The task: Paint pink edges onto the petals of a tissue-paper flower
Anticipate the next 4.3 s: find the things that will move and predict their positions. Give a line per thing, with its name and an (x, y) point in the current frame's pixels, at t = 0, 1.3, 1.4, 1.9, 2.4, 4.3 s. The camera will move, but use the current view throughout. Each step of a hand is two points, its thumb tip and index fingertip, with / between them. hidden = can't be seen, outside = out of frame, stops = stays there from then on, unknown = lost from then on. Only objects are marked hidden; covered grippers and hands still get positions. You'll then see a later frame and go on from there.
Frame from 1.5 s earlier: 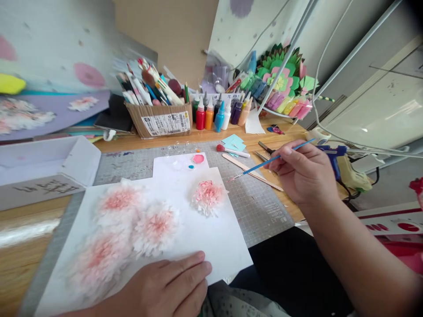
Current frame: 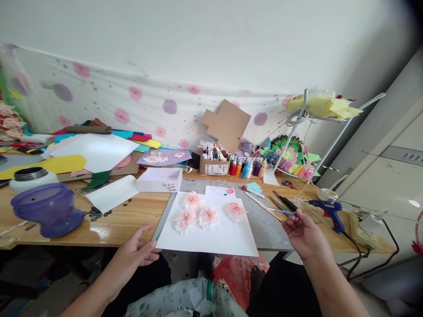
thin blue paintbrush: (288, 212) (282, 210) (289, 215) (294, 214) (283, 204) (264, 200)
left hand: (158, 235)/(154, 228) (175, 205)/(173, 202) (175, 203)/(172, 201) (176, 203)/(174, 200) (207, 244)/(210, 248) unknown
right hand: (294, 210)/(298, 215) (294, 207)/(288, 205) (302, 211)/(296, 209) (310, 209)/(303, 207) (290, 198)/(285, 200) (265, 195)/(267, 198)

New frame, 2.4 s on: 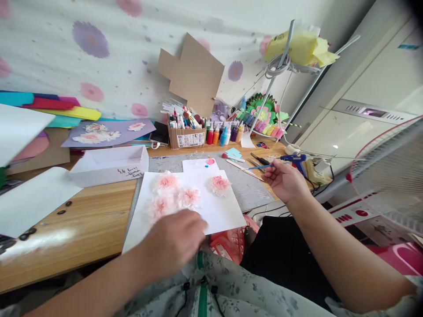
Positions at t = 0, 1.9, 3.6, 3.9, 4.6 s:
thin blue paintbrush: (266, 166) (248, 166) (230, 155) (234, 153) (249, 168)
right hand: (273, 159)/(268, 162) (249, 161)/(251, 163) (229, 155)/(231, 155) (236, 151)/(238, 152) (251, 161)/(253, 164)

